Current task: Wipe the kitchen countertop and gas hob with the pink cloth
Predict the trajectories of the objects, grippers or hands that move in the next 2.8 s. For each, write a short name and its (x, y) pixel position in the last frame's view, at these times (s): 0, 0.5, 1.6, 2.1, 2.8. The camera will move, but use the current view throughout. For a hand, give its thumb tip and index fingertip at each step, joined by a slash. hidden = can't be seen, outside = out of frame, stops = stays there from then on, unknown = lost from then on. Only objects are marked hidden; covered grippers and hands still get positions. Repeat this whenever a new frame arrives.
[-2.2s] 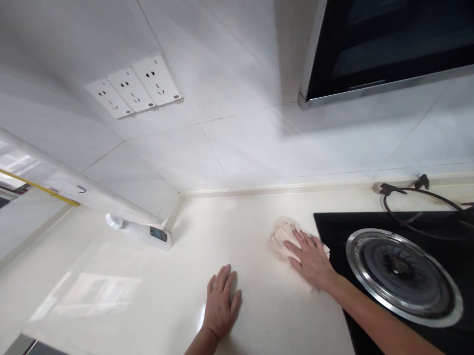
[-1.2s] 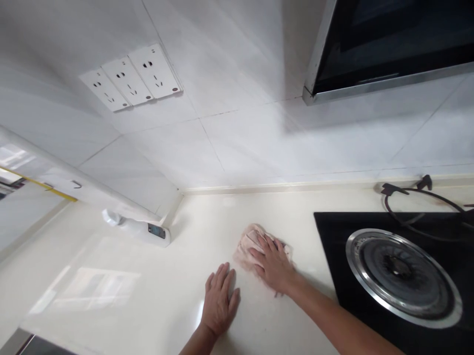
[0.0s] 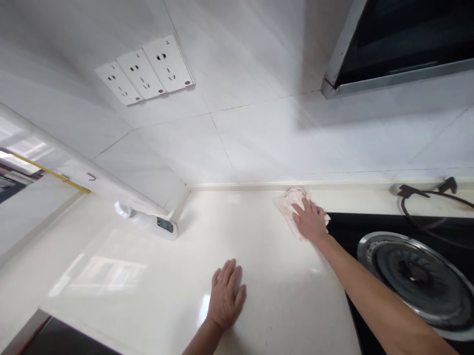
pink cloth: (301, 211) (308, 251) (315, 244) (317, 253) (272, 298)
right hand: (295, 213)/(293, 204) (307, 262)/(299, 249) (312, 245)/(308, 233) (315, 262)/(309, 248) (276, 318)/(268, 303)

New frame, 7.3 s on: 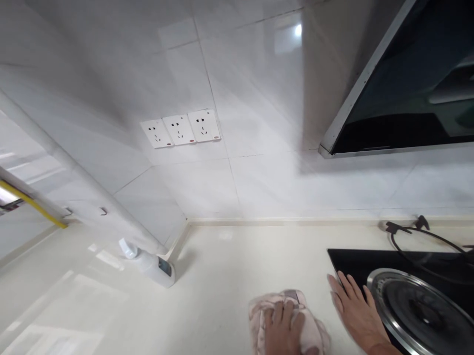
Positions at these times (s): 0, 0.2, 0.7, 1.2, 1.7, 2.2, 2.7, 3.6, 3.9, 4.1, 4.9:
pink cloth: (285, 323) (272, 287) (244, 257) (197, 298) (234, 333) (240, 274) (237, 310) (238, 263) (253, 247) (268, 256) (267, 278)
left hand: (311, 344)/(302, 318) (290, 291)/(281, 273) (256, 252)/(250, 242) (208, 286)/(203, 276) (248, 343)/(242, 313) (253, 273)/(246, 264) (249, 308)/(244, 286) (249, 256)/(242, 247) (265, 241)/(258, 232) (281, 255)/(275, 242) unknown

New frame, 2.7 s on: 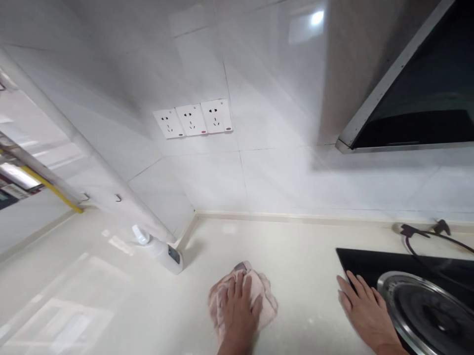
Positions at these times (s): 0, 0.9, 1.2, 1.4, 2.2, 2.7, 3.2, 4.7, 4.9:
pink cloth: (241, 299) (244, 255) (259, 240) (273, 250) (272, 271) (271, 286) (247, 319) (212, 258) (200, 272)
left hand: (253, 298)/(249, 277) (255, 249)/(248, 240) (271, 235)/(264, 226) (287, 249)/(281, 237) unknown

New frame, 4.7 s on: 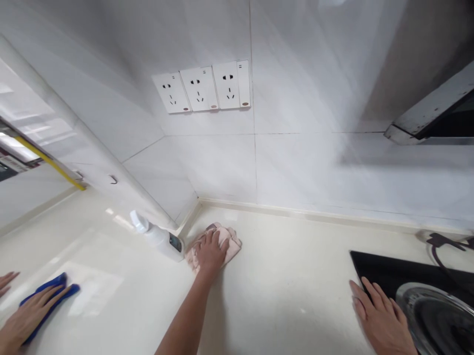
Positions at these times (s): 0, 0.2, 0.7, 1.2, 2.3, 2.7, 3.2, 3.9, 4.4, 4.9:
pink cloth: (214, 248) (201, 262) (201, 319) (195, 327) (224, 325) (240, 275) (260, 323) (193, 305) (218, 284) (241, 319)
left hand: (225, 241)/(219, 232) (212, 252)/(206, 243) (211, 315)/(208, 293) (207, 323)/(204, 306) (234, 337)/(234, 310) (251, 270)/(245, 256) (271, 338)/(271, 314) (205, 295)/(201, 281) (230, 277)/(223, 264) (252, 330)/(250, 305)

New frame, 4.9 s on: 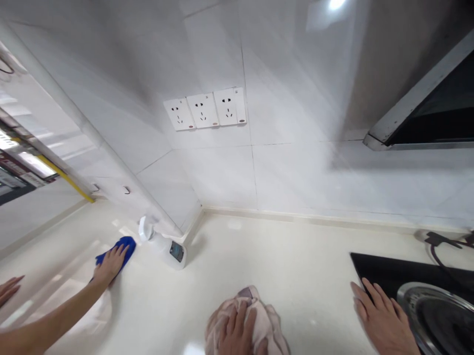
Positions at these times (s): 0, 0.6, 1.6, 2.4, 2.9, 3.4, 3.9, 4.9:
pink cloth: (246, 323) (216, 263) (314, 297) (256, 288) (185, 340) (218, 330) (297, 342) outside
left hand: (257, 335)/(255, 309) (227, 254)/(221, 247) (340, 319)/(328, 285) (270, 290)/(263, 272) (199, 330)/(192, 313) (231, 320)/(223, 301) outside/(309, 328) (199, 347)/(190, 329)

